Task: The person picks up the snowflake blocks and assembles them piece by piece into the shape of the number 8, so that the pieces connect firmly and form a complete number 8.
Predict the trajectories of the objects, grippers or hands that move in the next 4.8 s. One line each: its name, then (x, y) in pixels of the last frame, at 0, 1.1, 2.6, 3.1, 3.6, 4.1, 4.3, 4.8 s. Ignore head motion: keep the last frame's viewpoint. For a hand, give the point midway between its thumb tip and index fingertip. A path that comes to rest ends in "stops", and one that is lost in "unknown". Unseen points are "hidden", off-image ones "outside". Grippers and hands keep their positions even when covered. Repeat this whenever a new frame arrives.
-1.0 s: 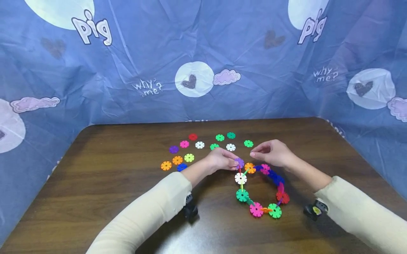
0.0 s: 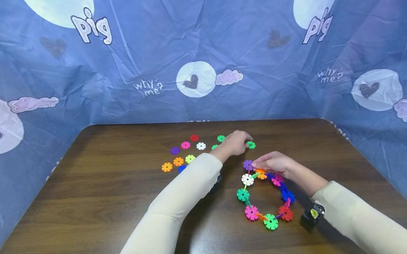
multicolored snowflake block assembly: (265, 196) (264, 196) (257, 191) (260, 193) (264, 194) (262, 193) stops
light green snowflake block: (251, 145) (235, 159) (234, 159) (238, 157) (239, 160) (238, 159) (237, 159) (235, 161)
white snowflake block: (232, 149) (232, 149) (232, 149) (232, 149) (230, 151) (225, 153) (226, 154) (227, 157)
left hand: (245, 143) (235, 155) (232, 155) (228, 145) (228, 148) (224, 150) stops
right hand: (247, 164) (244, 164) (235, 159) (240, 158) (240, 160) (239, 160) (238, 160) (236, 161)

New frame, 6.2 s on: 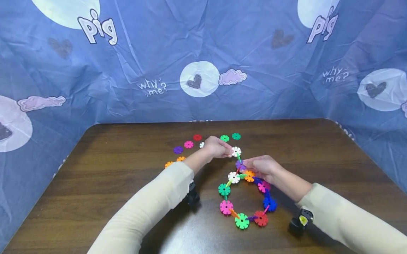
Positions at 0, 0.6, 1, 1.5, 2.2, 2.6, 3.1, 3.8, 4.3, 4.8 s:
multicolored snowflake block assembly: (247, 193) (252, 198) (253, 198) (254, 197) (254, 197) (254, 197) (255, 198) (252, 194) (256, 196) (256, 196)
light green snowflake block: (239, 159) (243, 163) (245, 162) (247, 162) (247, 163) (246, 163) (245, 164) (245, 160) (250, 162) (250, 163)
white snowflake block: (236, 152) (240, 156) (242, 156) (243, 156) (243, 157) (242, 157) (241, 157) (241, 154) (247, 156) (247, 156)
dark green snowflake block: (236, 136) (236, 136) (236, 136) (237, 138) (234, 153) (233, 154) (236, 154) (236, 149) (241, 152) (240, 152)
left hand: (230, 150) (234, 154) (229, 142) (235, 139) (231, 153) (229, 153) (231, 153) (233, 148) (221, 144) (219, 149)
right hand: (239, 162) (238, 152) (239, 152) (241, 153) (240, 153) (239, 153) (238, 154) (238, 152) (243, 153) (242, 152)

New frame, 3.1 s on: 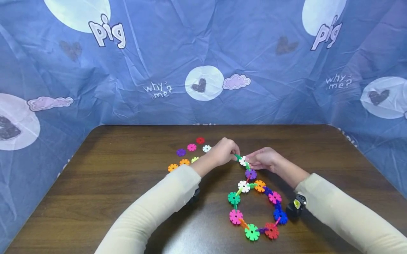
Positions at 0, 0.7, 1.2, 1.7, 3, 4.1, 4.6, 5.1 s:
multicolored snowflake block assembly: (257, 202) (255, 198) (258, 200) (258, 199) (255, 201) (232, 195) (235, 196) (236, 198)
light green snowflake block: (223, 153) (223, 153) (223, 153) (223, 152) (234, 152) (238, 150) (236, 151) (239, 153)
left hand: (234, 156) (236, 152) (224, 147) (222, 152) (232, 150) (232, 147) (231, 149) (228, 142)
right hand: (241, 158) (240, 155) (246, 156) (245, 156) (241, 159) (241, 158) (239, 149) (237, 150)

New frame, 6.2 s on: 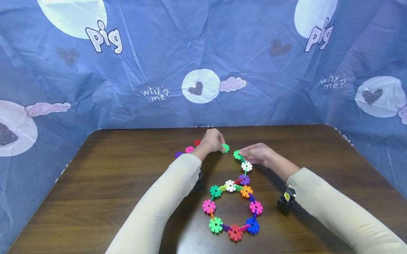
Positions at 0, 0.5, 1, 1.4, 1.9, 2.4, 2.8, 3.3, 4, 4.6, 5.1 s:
light green snowflake block: (225, 148) (228, 152) (230, 152) (231, 153) (230, 152) (230, 154) stops
yellow snowflake block: hidden hidden hidden hidden hidden (194, 164) (195, 163) (197, 160) (221, 154) stops
left hand: (222, 147) (224, 151) (225, 150) (227, 151) (227, 150) (202, 153) (194, 161) (197, 159) (218, 152) stops

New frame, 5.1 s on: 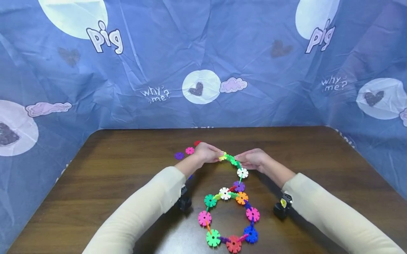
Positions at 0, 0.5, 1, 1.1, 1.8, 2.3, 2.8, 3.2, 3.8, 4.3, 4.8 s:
multicolored snowflake block assembly: (230, 205) (220, 206) (222, 206) (222, 206) (222, 204) (222, 204) (221, 205) (220, 205) (215, 202) stops
light green snowflake block: (240, 180) (238, 185) (242, 187) (242, 187) (242, 187) (241, 186) (241, 187) (239, 187) stops
white snowflake block: (242, 173) (242, 178) (245, 180) (245, 180) (245, 180) (244, 180) (244, 179) (243, 181) stops
dark green snowflake block: (238, 166) (240, 171) (243, 173) (243, 173) (243, 173) (242, 173) stops
light green snowflake block: (234, 161) (238, 164) (241, 166) stops
blue snowflake block: (188, 176) (188, 176) (188, 176) (188, 176) (188, 176) (195, 171) (215, 158) (220, 158) (222, 154) (221, 156) (220, 157)
left hand: (220, 152) (221, 153) (223, 155) (223, 154) (191, 167) (194, 169) (213, 156) (218, 156) (219, 153) (196, 155) (183, 165)
right hand: (232, 157) (236, 158) (227, 154) stops

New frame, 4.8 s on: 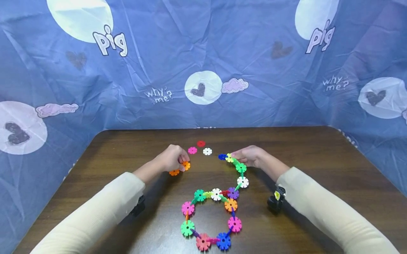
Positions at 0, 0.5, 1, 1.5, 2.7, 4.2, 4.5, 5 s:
multicolored snowflake block assembly: (216, 203) (217, 203) (216, 204) (214, 205) (210, 205) (203, 206) (204, 203) (205, 203)
light green snowflake block: (238, 188) (238, 188) (237, 189) (236, 190) (233, 191) (226, 199) stops
white snowflake block: (243, 182) (243, 182) (242, 182) (241, 183) (239, 186) (234, 195) stops
dark green snowflake block: (242, 174) (242, 175) (241, 175) (240, 176) (239, 179) (236, 188) stops
light green snowflake block: (241, 167) (241, 167) (240, 168) (238, 169) (238, 172) (238, 181) (240, 180) (241, 181)
light green snowflake block: (236, 162) (236, 163) (234, 162) (232, 163) (233, 166) (234, 174) (236, 173) (238, 174)
yellow snowflake block: (230, 157) (229, 158) (228, 158) (226, 160) (227, 161) (230, 168) (233, 167) (235, 167)
blue snowflake block: (222, 157) (222, 158) (221, 157) (219, 159) (221, 159) (224, 164) (227, 163) (228, 163)
orange snowflake block: (186, 166) (193, 163) (209, 160) (210, 160) (214, 158) (217, 161) (220, 160) (221, 160)
left hand: (186, 164) (192, 161) (206, 157) (208, 157) (211, 154) (209, 154) (192, 154) (175, 169)
right hand: (228, 155) (227, 155) (226, 155) (225, 156) (226, 158) (216, 157) (219, 156) (221, 157)

